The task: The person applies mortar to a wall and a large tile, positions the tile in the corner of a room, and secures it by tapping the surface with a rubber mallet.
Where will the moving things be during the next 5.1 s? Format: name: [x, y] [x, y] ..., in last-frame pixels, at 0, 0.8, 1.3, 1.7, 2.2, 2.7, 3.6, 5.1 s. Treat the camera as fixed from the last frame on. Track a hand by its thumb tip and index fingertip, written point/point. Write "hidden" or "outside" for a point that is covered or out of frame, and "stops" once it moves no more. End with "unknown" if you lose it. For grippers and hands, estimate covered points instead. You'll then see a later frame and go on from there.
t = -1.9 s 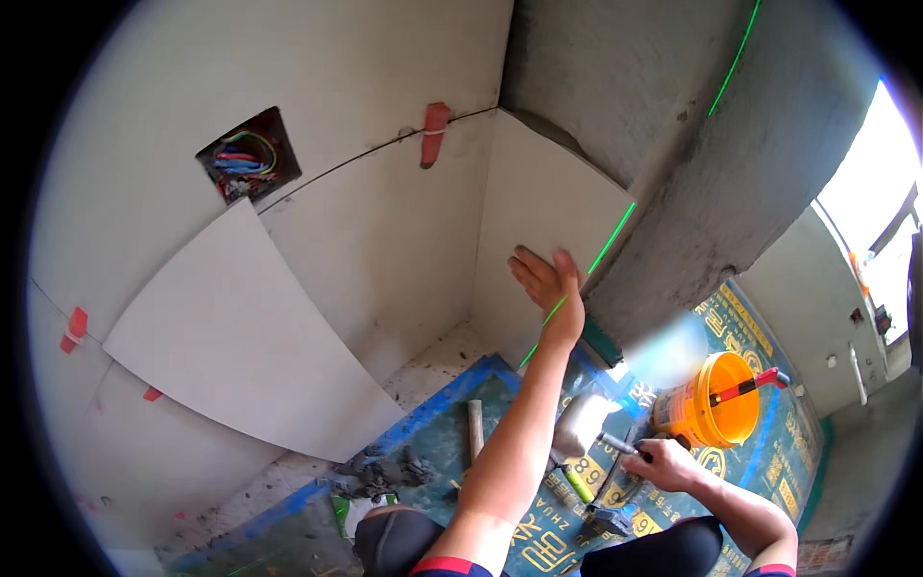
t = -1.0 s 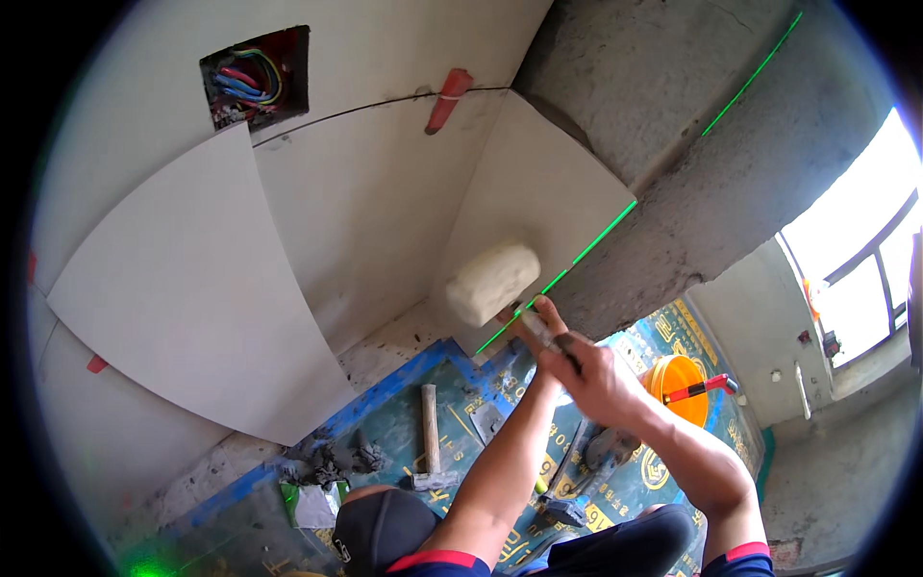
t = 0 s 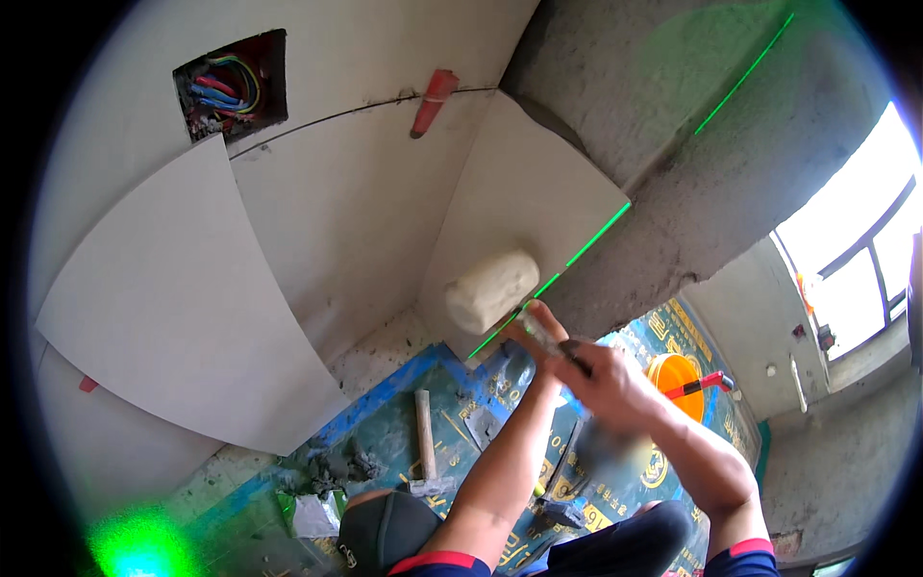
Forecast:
white rubber mallet: [508, 306] [510, 327] [504, 328] [515, 303] [544, 410] [460, 359] [466, 396] [463, 427]
green-handled trowel: [539, 488] [539, 488] [539, 488] [539, 488] [539, 488] [539, 488] [539, 488] [527, 448]
left hand: [537, 302]/[517, 301] [550, 298]/[533, 302] [549, 296]/[532, 313] [527, 306]/[509, 307] [517, 294]/[496, 292] [526, 302]/[505, 297] [526, 299]/[509, 298] [531, 295]/[498, 294]
right hand: [556, 366]/[569, 372] [568, 384]/[583, 388] [567, 376]/[581, 385] [571, 358]/[581, 370] [566, 442]/[579, 449] [465, 405]/[471, 409] [475, 410]/[483, 415] [518, 474]/[523, 476]

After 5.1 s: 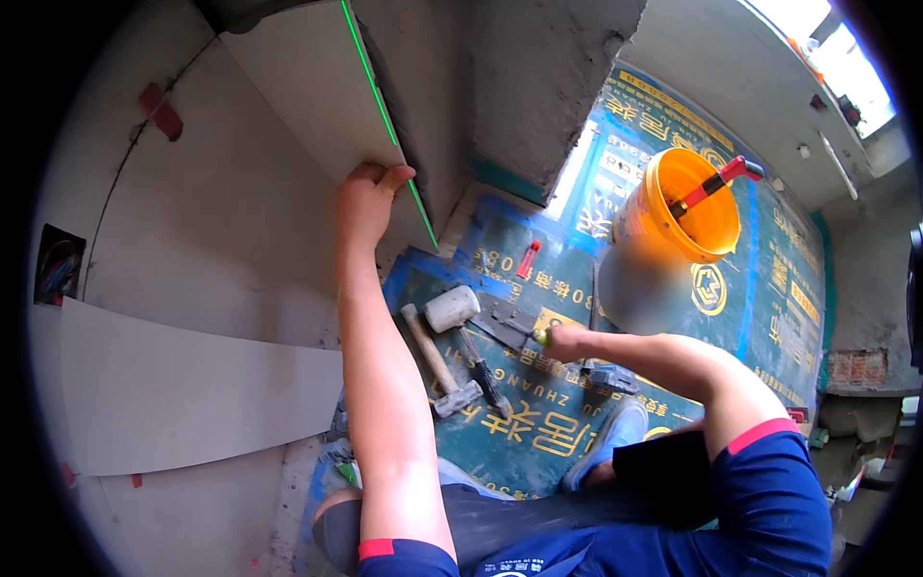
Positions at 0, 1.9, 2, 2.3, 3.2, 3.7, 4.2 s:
green-handled trowel: [515, 330] [488, 205] [492, 200] [445, 89] hidden [851, 524] [832, 172]
left hand: [416, 165]/[392, 183] [395, 174]/[390, 183] [396, 174]/[391, 183] [392, 179]/[384, 189] [367, 170]/[363, 177] [386, 179]/[385, 184] [419, 172]/[411, 175]
right hand: [544, 351]/[554, 350] [519, 246]/[531, 256] [522, 244]/[533, 254] [529, 211]/[538, 222] unknown

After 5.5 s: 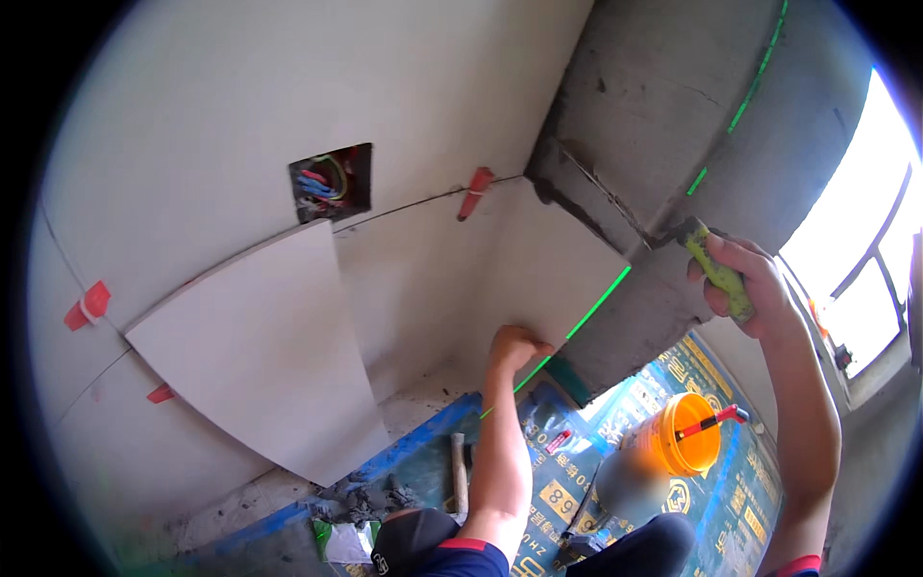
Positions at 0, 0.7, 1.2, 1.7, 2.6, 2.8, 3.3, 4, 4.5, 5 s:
green-handled trowel: [645, 234] hidden hidden [614, 340] [661, 195] [609, 194] [562, 192] [774, 380] [770, 424] [756, 437]
left hand: [551, 351]/[540, 340] [482, 324]/[482, 323] [457, 319]/[463, 316] [518, 351]/[512, 346] [548, 349]/[539, 347] [552, 349]/[544, 346] [551, 349]/[547, 342] [551, 350]/[545, 342] [565, 244]/[514, 220] [605, 238]/[541, 190]

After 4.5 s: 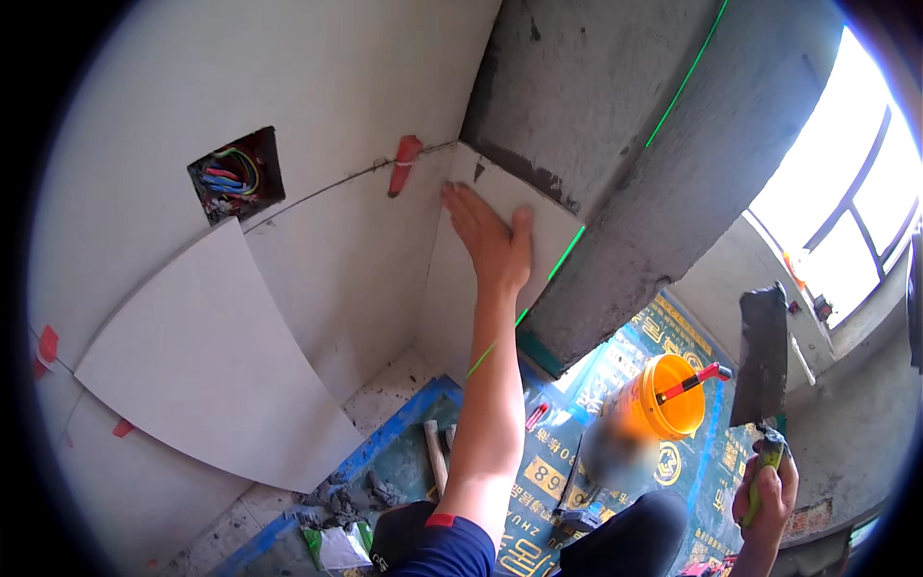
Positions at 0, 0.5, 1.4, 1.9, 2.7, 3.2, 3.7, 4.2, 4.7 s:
green-handled trowel: [763, 387] [749, 399] [754, 444] [740, 425] [742, 463] hidden outside [785, 547] outside
left hand: [518, 210]/[461, 191] [559, 198]/[484, 154] [726, 425]/[753, 367] [709, 419]/[736, 384] [714, 443]/[756, 430] [685, 345]/[674, 368] [668, 338]/[673, 335] [676, 337]/[677, 338] [449, 234]/[456, 232]
right hand: [769, 467]/[761, 445] [761, 466]/[752, 453] [776, 515]/[748, 498] [768, 484]/[742, 476] [777, 518]/[742, 513] unknown

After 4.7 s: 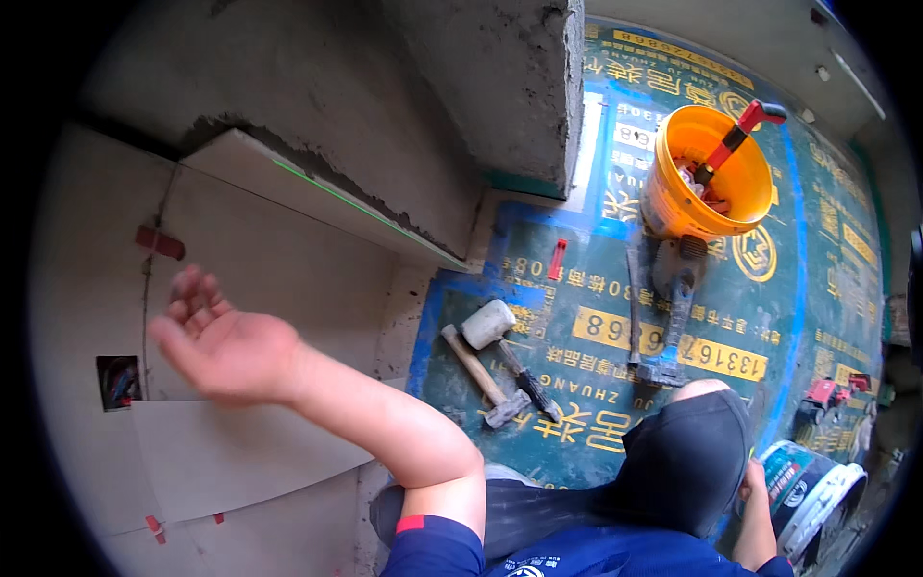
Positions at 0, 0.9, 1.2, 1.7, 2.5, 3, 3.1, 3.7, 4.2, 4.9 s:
white rubber mallet: [499, 339] [499, 339] [499, 339] [499, 329] [429, 291] [438, 294] [439, 304] [430, 326] [419, 321] [441, 299]
left hand: [155, 319]/[173, 288] [352, 270]/[351, 272] [300, 228]/[292, 223] [391, 212]/[367, 212] [391, 215]/[362, 215] [388, 215]/[363, 212] [389, 216]/[365, 212] [392, 215]/[364, 217] [392, 214]/[366, 218] [406, 208]/[377, 209]
right hand: [744, 447]/[739, 454] [640, 368]/[645, 372] [598, 356]/[598, 350] [523, 364]/[534, 353] [470, 325]/[481, 325] [483, 320]/[493, 321] [481, 326]/[490, 322] [471, 325]/[487, 322] [467, 326]/[483, 321] [490, 317]/[507, 312]

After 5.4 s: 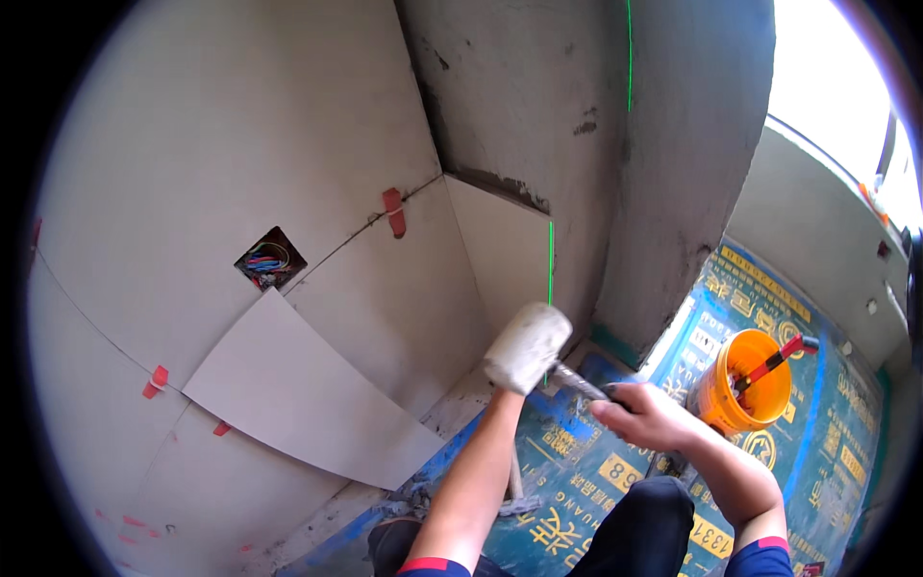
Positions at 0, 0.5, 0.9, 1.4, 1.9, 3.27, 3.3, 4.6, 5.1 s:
white rubber mallet: [545, 362] [503, 381] [514, 336] [522, 323] [524, 320] [514, 340] [529, 345] [518, 400] [523, 398]
right hand: [594, 410]/[617, 424] [560, 399]/[590, 409] [562, 380]/[590, 404] [559, 374]/[584, 397] [557, 376]/[583, 398] [565, 389]/[591, 412] [578, 396]/[604, 418] [537, 426]/[545, 428] [539, 425]/[548, 429]

